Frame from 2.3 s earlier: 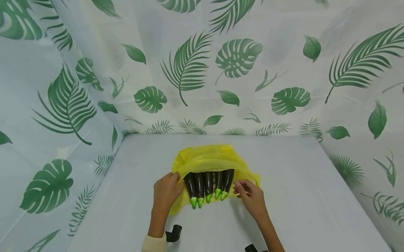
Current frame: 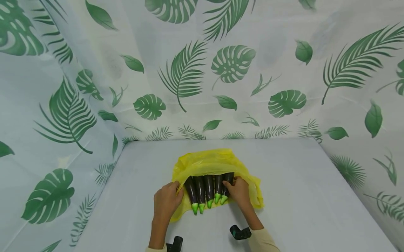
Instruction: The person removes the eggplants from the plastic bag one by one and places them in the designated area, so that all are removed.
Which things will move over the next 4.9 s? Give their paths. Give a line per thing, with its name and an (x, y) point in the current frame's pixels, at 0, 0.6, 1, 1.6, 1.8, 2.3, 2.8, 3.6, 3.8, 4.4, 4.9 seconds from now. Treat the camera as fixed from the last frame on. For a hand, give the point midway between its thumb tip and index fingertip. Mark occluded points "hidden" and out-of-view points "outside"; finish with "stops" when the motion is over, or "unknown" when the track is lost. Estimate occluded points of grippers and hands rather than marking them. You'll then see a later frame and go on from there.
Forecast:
dark purple eggplant with green stem: (227, 187) (229, 187) (230, 188) (232, 191) (232, 192) (233, 195) (233, 203) (236, 190) (240, 185) (262, 173) (278, 173)
right hand: (235, 180) (238, 180) (239, 181) (240, 184) (240, 185) (240, 190) (239, 197) (244, 183) (248, 179) (272, 171) (287, 170)

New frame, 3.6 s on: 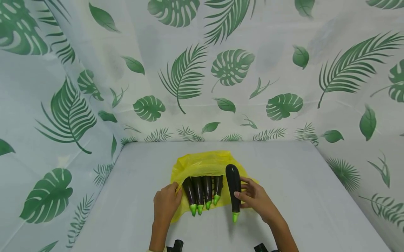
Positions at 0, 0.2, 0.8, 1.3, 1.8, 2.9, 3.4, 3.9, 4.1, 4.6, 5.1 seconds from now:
dark purple eggplant with green stem: (234, 190) (238, 185) (260, 174) (275, 174) (272, 183) (267, 177) stops
right hand: (242, 184) (247, 180) (270, 172) (285, 172) (281, 181) (276, 175) stops

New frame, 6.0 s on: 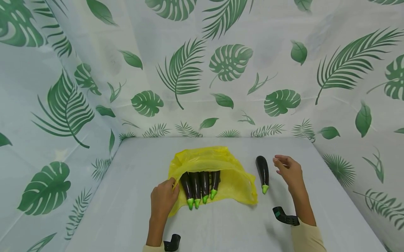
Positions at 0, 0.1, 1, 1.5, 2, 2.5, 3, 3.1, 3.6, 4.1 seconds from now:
right hand: (281, 156) (281, 154) (233, 185) (222, 198) (227, 187) (228, 183) (226, 180) (226, 180) (225, 179) (221, 182)

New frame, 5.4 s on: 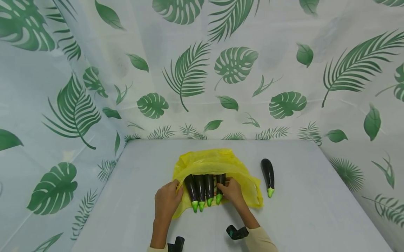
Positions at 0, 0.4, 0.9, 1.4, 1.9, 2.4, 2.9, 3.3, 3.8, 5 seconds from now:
dark purple eggplant with green stem: (220, 186) (221, 186) (221, 187) (220, 189) (219, 190) (220, 194) (223, 193) (227, 192) (229, 191) (250, 173)
right hand: (228, 182) (229, 182) (229, 182) (228, 183) (226, 187) (227, 193) (229, 191) (233, 191) (235, 189) (258, 173)

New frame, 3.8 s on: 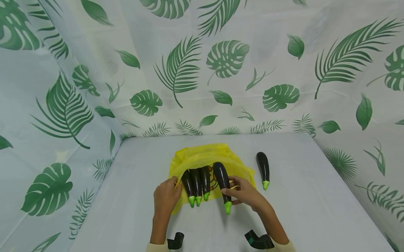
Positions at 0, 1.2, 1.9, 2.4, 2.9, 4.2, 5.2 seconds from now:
dark purple eggplant with green stem: (224, 185) (244, 167) (266, 162) (271, 167) stops
right hand: (230, 183) (252, 167) (272, 162) (279, 169) (284, 170) stops

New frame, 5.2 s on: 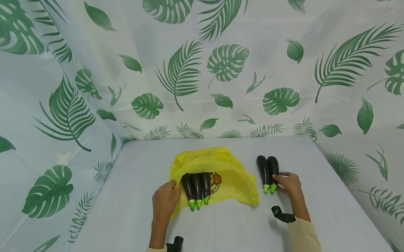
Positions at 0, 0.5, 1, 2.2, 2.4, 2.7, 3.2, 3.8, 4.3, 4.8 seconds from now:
right hand: (283, 175) (284, 175) (286, 174) (265, 158) (258, 161) (245, 169) (227, 186) (222, 186) (222, 185) (221, 182)

